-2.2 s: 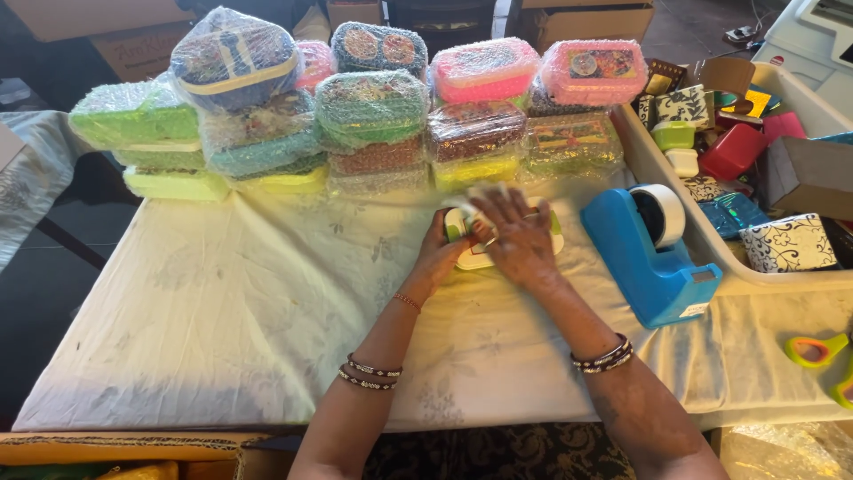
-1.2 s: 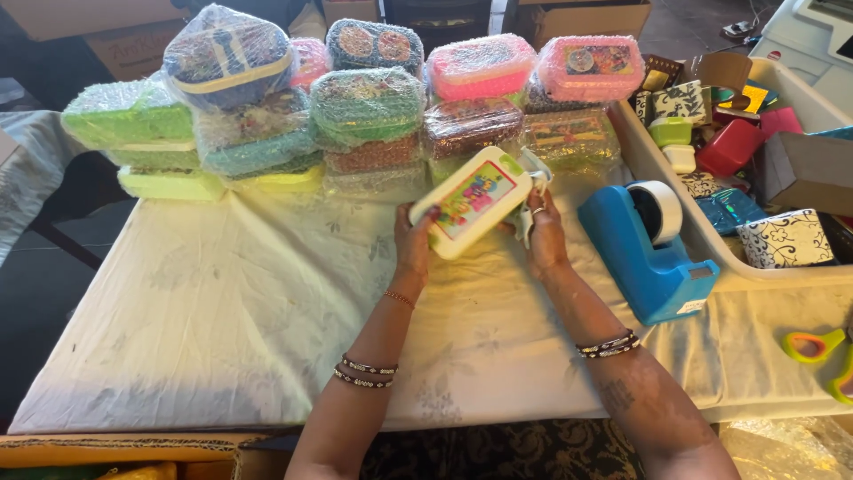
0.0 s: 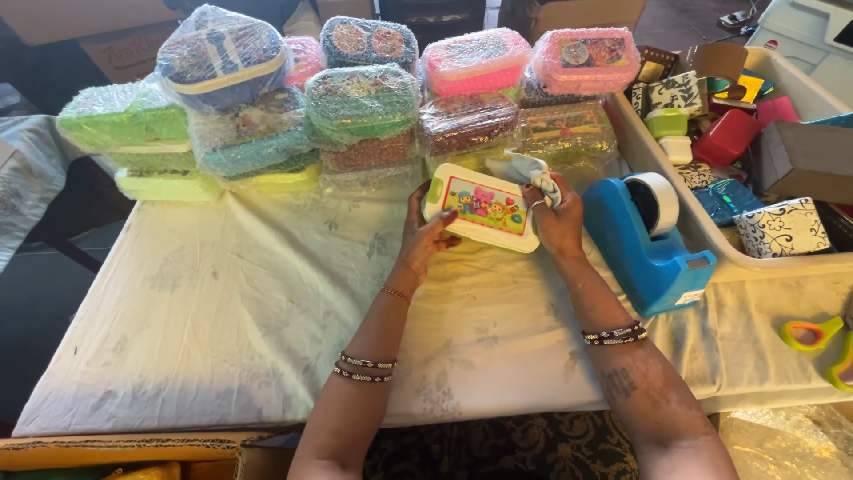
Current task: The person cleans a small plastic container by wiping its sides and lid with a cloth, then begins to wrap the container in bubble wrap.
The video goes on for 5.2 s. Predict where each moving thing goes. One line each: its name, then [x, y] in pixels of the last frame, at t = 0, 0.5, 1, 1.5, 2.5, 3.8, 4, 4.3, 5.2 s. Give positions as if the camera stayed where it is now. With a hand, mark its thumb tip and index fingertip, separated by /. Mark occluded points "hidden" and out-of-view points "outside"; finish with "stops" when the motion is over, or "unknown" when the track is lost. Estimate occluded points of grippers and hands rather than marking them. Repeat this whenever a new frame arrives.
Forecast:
white and green lunch box with cartoon lid: [482, 208] [465, 217] [480, 220] [477, 206] [442, 183] [472, 228] [484, 223] [486, 220] [473, 211]
white wiping cloth: [533, 176] [480, 175] [506, 170] [531, 166] [498, 207] [481, 186] [506, 178] [535, 169] [522, 159]
left hand: [452, 210]/[433, 186] [452, 213]/[432, 188] [463, 221]/[455, 200] [432, 199]/[433, 191] [455, 211]/[429, 185] [465, 224]/[448, 204] [467, 224]/[453, 203] [464, 222]/[450, 200] [435, 212]/[431, 196]
right hand: [526, 188]/[531, 178] [472, 227]/[486, 186] [497, 200]/[503, 169] [542, 186]/[528, 173] [503, 201]/[483, 194] [469, 217]/[470, 184] [504, 198]/[509, 173] [541, 184]/[533, 179] [532, 188]/[513, 180]

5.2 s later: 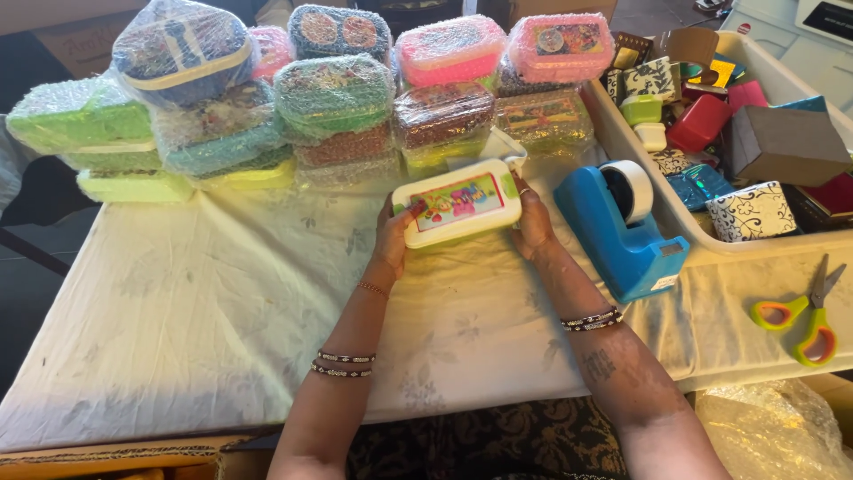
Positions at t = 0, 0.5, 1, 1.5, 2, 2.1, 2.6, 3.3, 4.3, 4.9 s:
white and green lunch box with cartoon lid: [456, 203] [465, 204] [419, 192] [440, 199] [468, 217] [469, 216] [471, 214] [471, 215] [465, 218] [460, 212]
white wiping cloth: [504, 149] [516, 171] [470, 192] [497, 167] [512, 158] [512, 157] [514, 157] [513, 160] [504, 156] [480, 162]
left hand: [418, 205]/[414, 189] [440, 214]/[433, 202] [422, 198]/[396, 179] [406, 190]/[368, 173] [446, 218]/[426, 186] [447, 217]/[429, 190] [451, 214]/[430, 192] [450, 216]/[433, 195] [452, 217]/[432, 196] [445, 212]/[427, 196]
right hand: [514, 178]/[495, 170] [512, 179]/[495, 171] [468, 204]/[453, 197] [491, 190]/[489, 183] [516, 176]/[513, 172] [516, 175]/[512, 171] [517, 174]/[514, 171] [515, 177]/[511, 173] [499, 194]/[504, 169] [468, 199]/[469, 164]

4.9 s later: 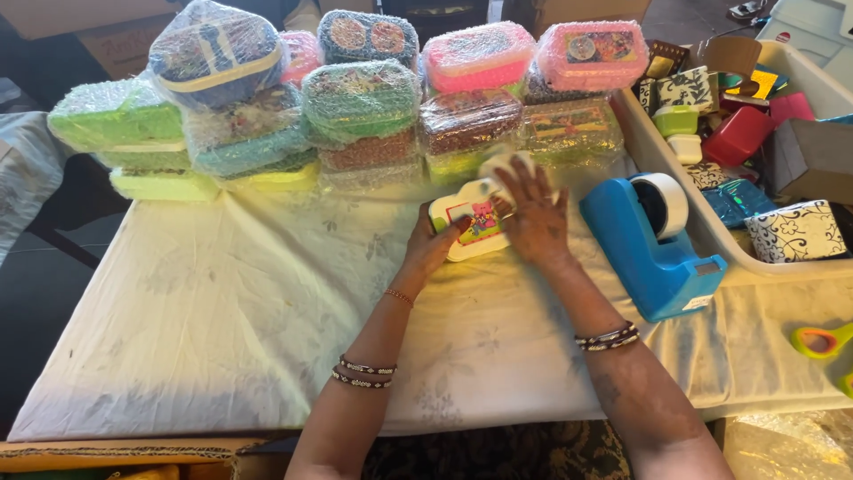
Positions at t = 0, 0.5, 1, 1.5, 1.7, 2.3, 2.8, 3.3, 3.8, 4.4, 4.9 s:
white and green lunch box with cartoon lid: [481, 220] [479, 211] [488, 219] [495, 204] [491, 219] [465, 204] [510, 215] [481, 226] [482, 216] [479, 222] [502, 211]
white wiping cloth: [504, 171] [543, 167] [527, 157] [545, 163] [525, 163] [527, 175] [431, 214] [487, 177] [511, 167] [487, 179] [416, 230]
left hand: [466, 220]/[448, 203] [450, 209]/[439, 192] [454, 215]/[447, 198] [467, 224]/[455, 208] [489, 250]/[475, 208] [420, 198]/[391, 180] [460, 231]/[453, 203] [469, 224]/[454, 201] [466, 221]/[453, 201] [463, 223]/[448, 200] [460, 226]/[444, 200]
right hand: [490, 207]/[493, 172] [541, 185]/[525, 178] [549, 178]/[527, 177] [549, 180]/[528, 173] [538, 186]/[511, 181] [513, 191]/[510, 181] [449, 257]/[439, 204] [491, 218]/[493, 175] [513, 201]/[519, 162] [487, 209]/[484, 175] [447, 249]/[427, 212]

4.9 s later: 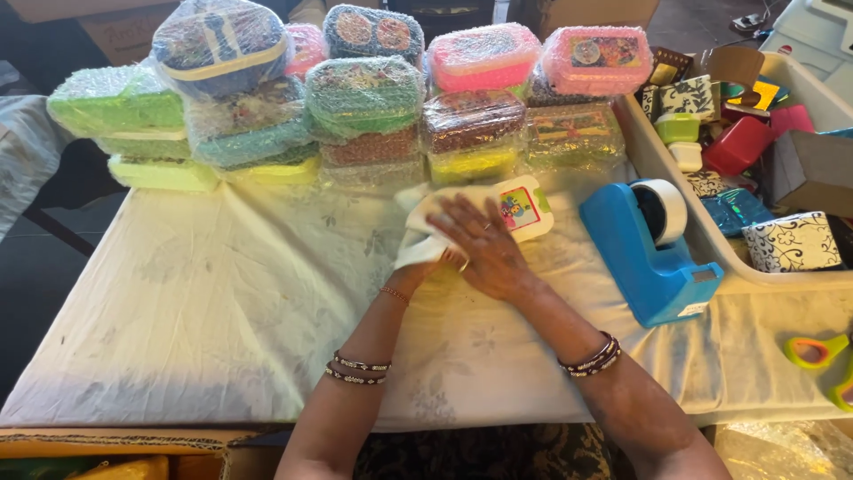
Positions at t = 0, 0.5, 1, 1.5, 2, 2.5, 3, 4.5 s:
white and green lunch box with cartoon lid: [509, 213] [484, 219] [516, 215] [480, 238] [485, 225] [496, 221] [487, 224] [487, 234]
white wiping cloth: [424, 229] [515, 171] [430, 227] [470, 196] [494, 184] [413, 256] [520, 177] [527, 179]
left hand: [467, 227]/[451, 200] [466, 223]/[454, 202] [452, 236]/[445, 205] [469, 227]/[458, 200] [471, 228]/[458, 206] [464, 234]/[456, 204] [471, 229]/[459, 207] [451, 212]/[449, 199]
right hand: [454, 250]/[436, 211] [537, 201]/[538, 168] [454, 249]/[441, 204] [490, 222]/[501, 170] [509, 212]/[513, 177] [446, 272]/[423, 226] [529, 211]/[535, 172] [546, 193]/[527, 181]

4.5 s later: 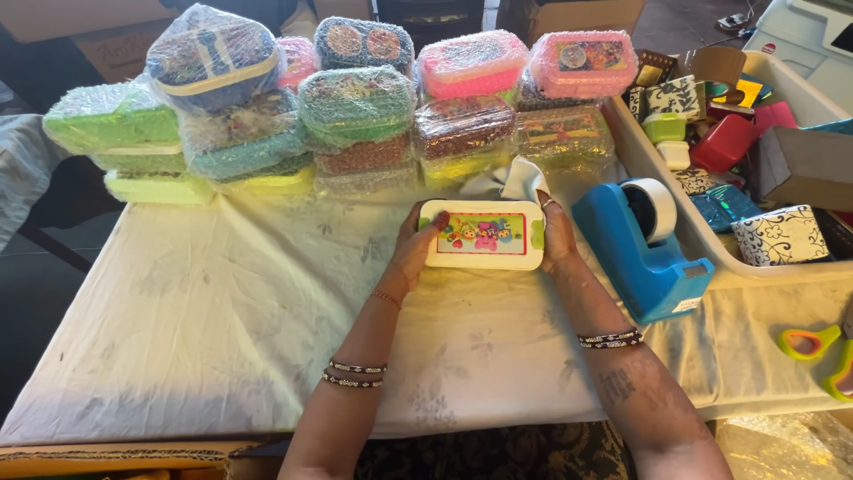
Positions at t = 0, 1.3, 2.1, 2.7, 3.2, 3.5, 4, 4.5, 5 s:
white and green lunch box with cartoon lid: [481, 235] [487, 239] [475, 224] [497, 213] [481, 219] [475, 215] [489, 216] [478, 220] [461, 192]
white wiping cloth: [518, 180] [525, 180] [477, 185] [421, 215] [463, 189] [472, 178] [435, 204] [515, 173] [509, 210]
left hand: [445, 214]/[443, 202] [449, 216]/[450, 203] [455, 214]/[442, 196] [447, 226]/[445, 211] [455, 221]/[442, 198] [451, 218]/[437, 199] [448, 224]/[437, 201] [453, 223]/[445, 200] [439, 211]/[420, 198]
right hand: [538, 193]/[519, 182] [548, 182]/[531, 183] [485, 211]/[485, 176] [440, 250]/[423, 215] [476, 232]/[462, 195] [467, 223]/[455, 192] [456, 247]/[435, 212] [519, 187]/[521, 167] [513, 190]/[501, 184]

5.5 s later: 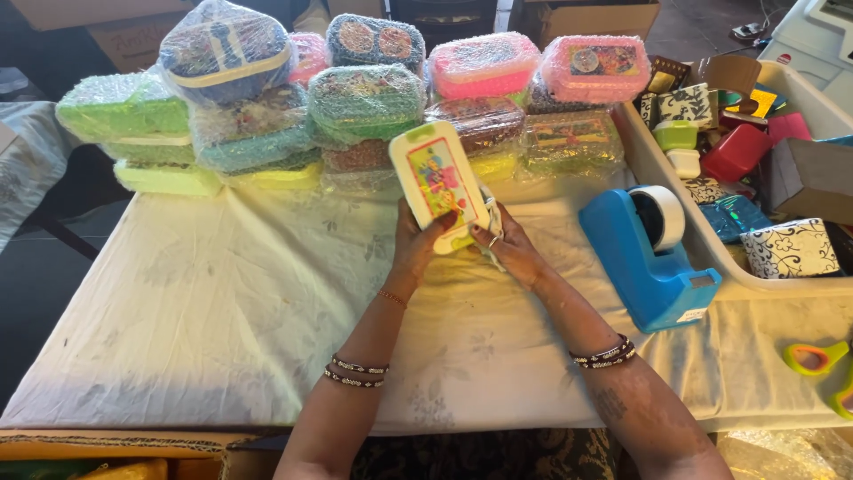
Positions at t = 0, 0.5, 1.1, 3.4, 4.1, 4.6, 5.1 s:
white and green lunch box with cartoon lid: [439, 185] [484, 218] [476, 227] [480, 218] stops
white wiping cloth: [493, 220] [543, 177] [485, 188] [511, 188] [512, 188] [514, 193] [511, 198]
left hand: [454, 217]/[432, 194] [442, 208]/[424, 186] [459, 226]/[456, 209] outside outside [513, 406]/[523, 405] [478, 223]/[454, 186]
right hand: [475, 224]/[477, 197] [535, 188]/[532, 180] [472, 225]/[475, 189] [509, 204]/[512, 182] stops

